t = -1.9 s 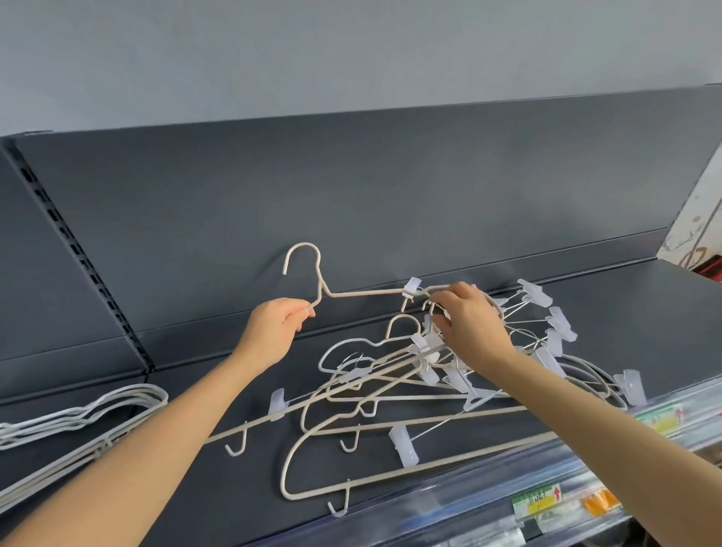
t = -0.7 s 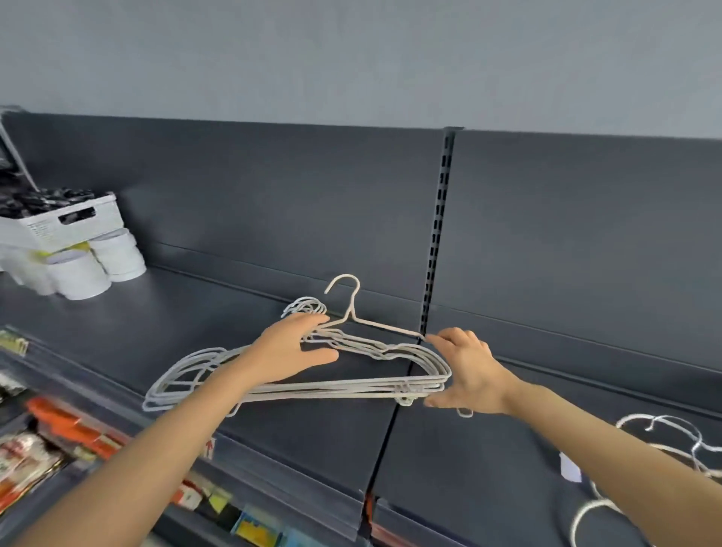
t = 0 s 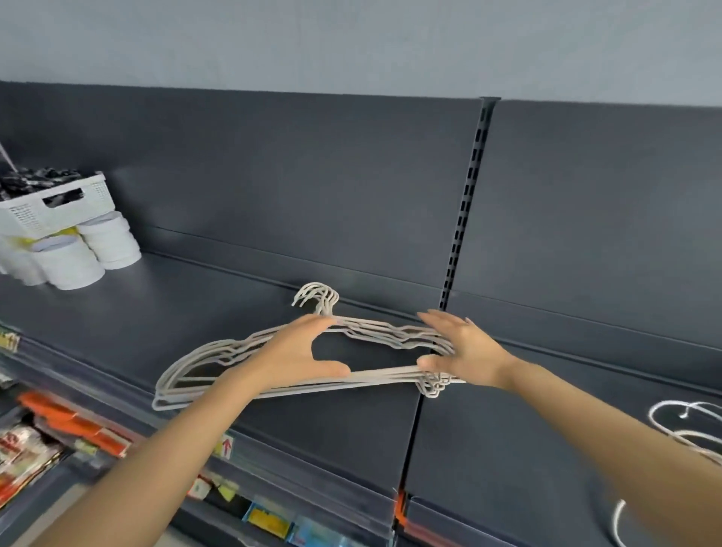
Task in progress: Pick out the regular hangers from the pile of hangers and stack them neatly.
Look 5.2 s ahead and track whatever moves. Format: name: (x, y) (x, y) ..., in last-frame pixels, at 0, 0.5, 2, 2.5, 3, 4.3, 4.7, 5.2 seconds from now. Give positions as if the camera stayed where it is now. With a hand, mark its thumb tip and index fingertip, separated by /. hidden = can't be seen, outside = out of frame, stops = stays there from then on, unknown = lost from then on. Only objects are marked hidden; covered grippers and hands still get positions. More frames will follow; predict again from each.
beige hanger: (318, 350) (324, 331) stops
left hand: (350, 369)/(345, 316) (543, 430)/(547, 366) outside outside outside outside outside outside
right hand: (417, 359)/(419, 310) (617, 427)/(615, 386) outside outside outside outside outside outside

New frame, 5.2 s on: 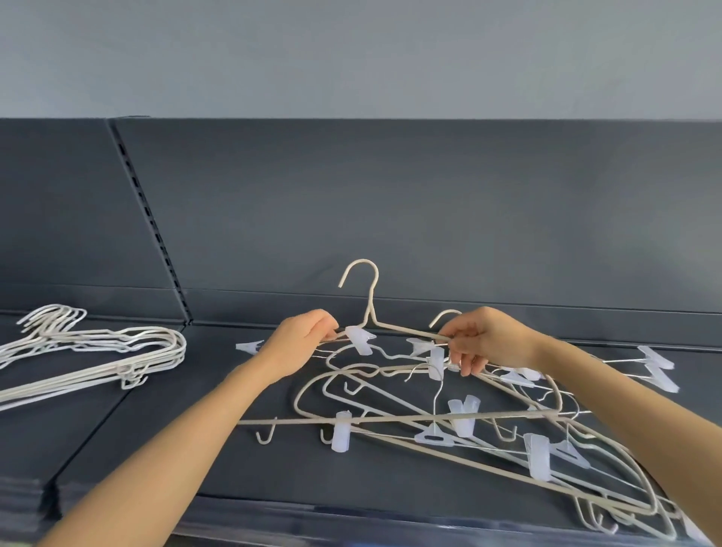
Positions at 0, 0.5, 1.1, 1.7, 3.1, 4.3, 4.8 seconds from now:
beige hanger: (378, 370) (380, 366) (387, 379) (392, 377) (339, 377) (353, 380) (354, 381)
wire clip hanger: (302, 344) (282, 366) (269, 366) (259, 379) (276, 386) stops
bunch of wire clip hangers: (547, 374) (547, 374) (547, 374) (547, 374) (557, 370) (574, 371) (578, 359)
left hand: (326, 320)/(335, 338) (273, 341)/(299, 340) (276, 359)/(286, 341) (286, 344)/(274, 360) (335, 302)/(334, 334) (357, 298)/(350, 338) (357, 303)/(350, 341)
right hand: (455, 345)/(445, 351) (441, 328)/(430, 330) (445, 333)/(437, 335) (456, 337)/(452, 343) (488, 388)/(489, 380) (496, 369)/(475, 341) (527, 340)/(519, 338)

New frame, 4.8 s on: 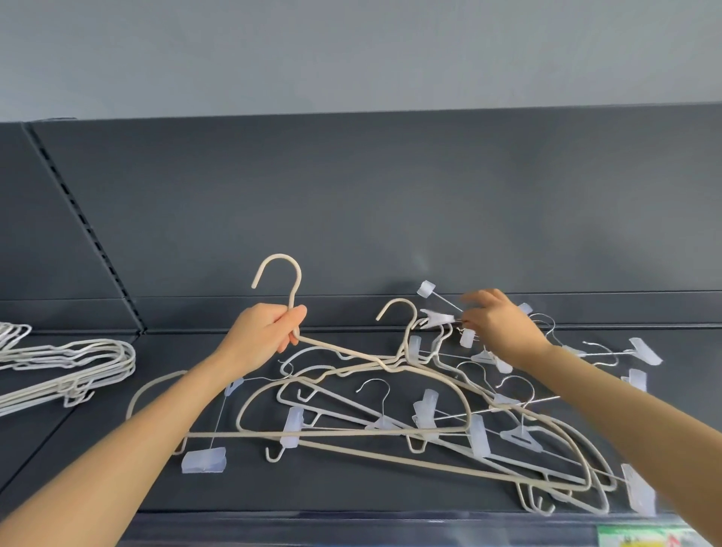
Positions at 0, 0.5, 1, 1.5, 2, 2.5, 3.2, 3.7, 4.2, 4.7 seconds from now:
beige hanger: (296, 383) (309, 387) (296, 392) (292, 400) (308, 427) (336, 436) (330, 447) (336, 429) (328, 433) (317, 440)
beige hanger: (408, 408) (408, 408) (393, 409) (389, 408) (388, 414) (389, 420) (387, 423) (386, 414) (376, 416) (369, 420)
bunch of wire clip hangers: (530, 344) (544, 354) (546, 364) stops
left hand: (301, 303)/(294, 342) (311, 307)/(306, 344) (305, 308)/(298, 345) (315, 312)/(311, 344) (347, 338)/(344, 367) (354, 332)/(348, 358) (383, 356)/(343, 389) (371, 362)/(348, 386) (361, 365)/(338, 391) (358, 369)/(321, 393)
right hand: (479, 329)/(472, 328) (457, 348)/(453, 341) (448, 376)/(448, 390) (451, 376)/(447, 391) (459, 389)/(454, 403) (457, 388)/(456, 408) (524, 402)/(512, 428) (531, 454)/(530, 438) (535, 426)/(532, 439) (541, 414)/(545, 431)

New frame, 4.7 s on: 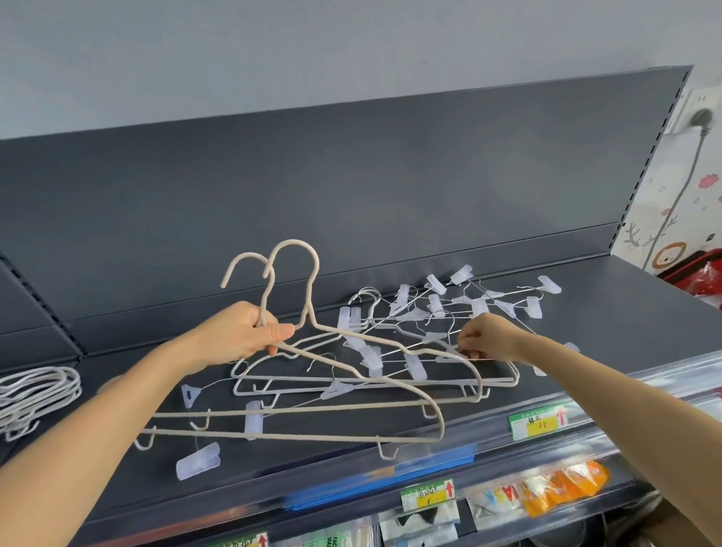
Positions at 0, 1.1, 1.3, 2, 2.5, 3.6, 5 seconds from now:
beige hanger: (266, 383) (126, 404) (55, 406) outside outside outside hidden
beige hanger: (311, 365) (234, 362) (217, 357) (114, 383) (77, 411) (46, 405) (46, 405)
left hand: (297, 328)/(270, 357) (135, 319)/(123, 364) (71, 314)/(64, 357) outside outside outside (325, 348)/(321, 330)
right hand: (461, 345)/(465, 356) (269, 322)/(281, 327) (225, 320)/(239, 331) outside/(8, 376) outside (43, 360)/(67, 357) (416, 337)/(415, 337)

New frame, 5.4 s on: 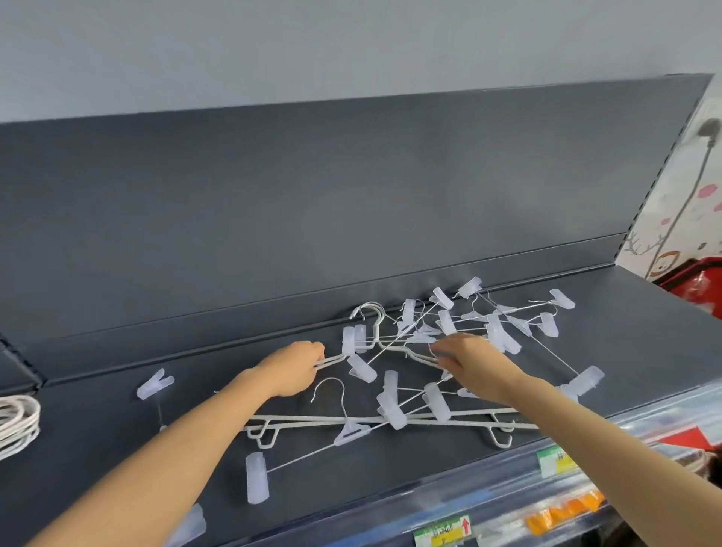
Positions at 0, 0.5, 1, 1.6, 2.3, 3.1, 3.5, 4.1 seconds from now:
pair of white hangers: (375, 383) (359, 374) (349, 375) (328, 386) (317, 395) (312, 392) (312, 386) (311, 324)
left hand: (309, 364)/(315, 369) (296, 336)/(297, 343) (277, 336)/(278, 343) (253, 351)/(259, 357) (235, 373)/(244, 379) (230, 368)/(234, 378) (226, 362)/(231, 368) (221, 322)/(229, 326)
right hand: (442, 355)/(446, 361) (433, 345)/(427, 326) (468, 331)/(461, 336) (450, 344)/(449, 347) (427, 386)/(410, 375) (465, 353)/(460, 363) (388, 333)/(376, 329) (398, 294)/(405, 309)

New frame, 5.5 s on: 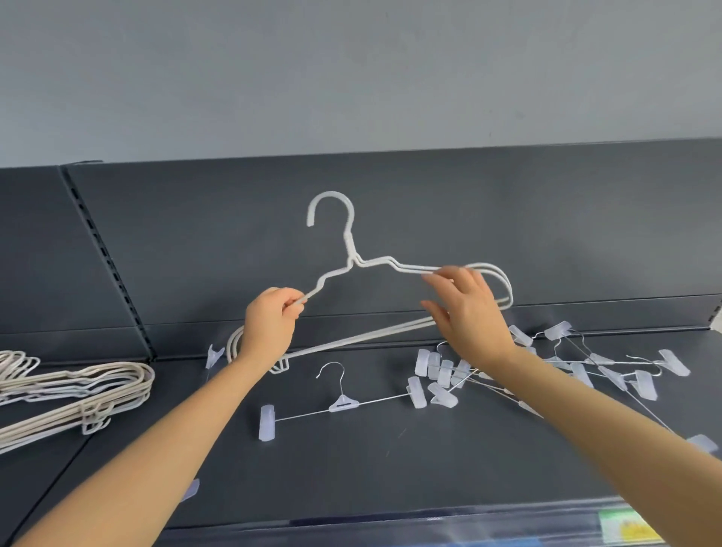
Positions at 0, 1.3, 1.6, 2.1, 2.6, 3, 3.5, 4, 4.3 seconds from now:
beige hanger: (51, 392) (51, 392) (51, 392) (51, 392) (51, 392) (51, 392) (51, 392) (51, 392) (30, 424)
pair of white hangers: (363, 299) (350, 319) (370, 320) (403, 320) (381, 302) (249, 322) (82, 357) (62, 323) (75, 314)
wire clip hanger: (203, 412) (203, 412) (217, 406) (258, 399) (286, 387) (299, 376) (299, 376) hidden hidden
stack of white and beige hangers: (53, 401) (53, 401) (53, 401) (53, 401) (53, 401) (53, 401) (53, 401) (53, 401) (31, 432)
left hand: (293, 305)/(304, 304) (236, 400)/(210, 374) (219, 394)/(234, 390) (269, 391)/(263, 385) (278, 380)/(260, 368) (150, 416)/(118, 384) outside outside outside
right hand: (431, 304)/(431, 280) (384, 299)/(392, 312) (403, 299)/(408, 311) (431, 299)/(441, 314) (417, 282)/(421, 298) (282, 296)/(294, 316) (119, 324)/(129, 348) (100, 295)/(110, 319) (105, 289)/(112, 310)

